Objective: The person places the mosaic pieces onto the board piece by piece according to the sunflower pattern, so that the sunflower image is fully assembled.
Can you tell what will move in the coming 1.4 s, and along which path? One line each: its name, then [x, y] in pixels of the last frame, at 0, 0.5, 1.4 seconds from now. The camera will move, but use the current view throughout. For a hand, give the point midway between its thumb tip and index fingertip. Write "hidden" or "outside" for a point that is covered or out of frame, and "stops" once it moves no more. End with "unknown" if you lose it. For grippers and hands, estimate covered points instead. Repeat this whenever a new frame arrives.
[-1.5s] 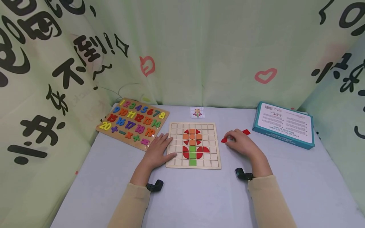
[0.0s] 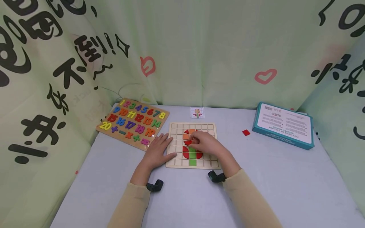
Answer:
red quarter-circle mosaic piece: [188, 142] [181, 147] [179, 149]
right hand: [194, 144] [186, 147] [185, 148]

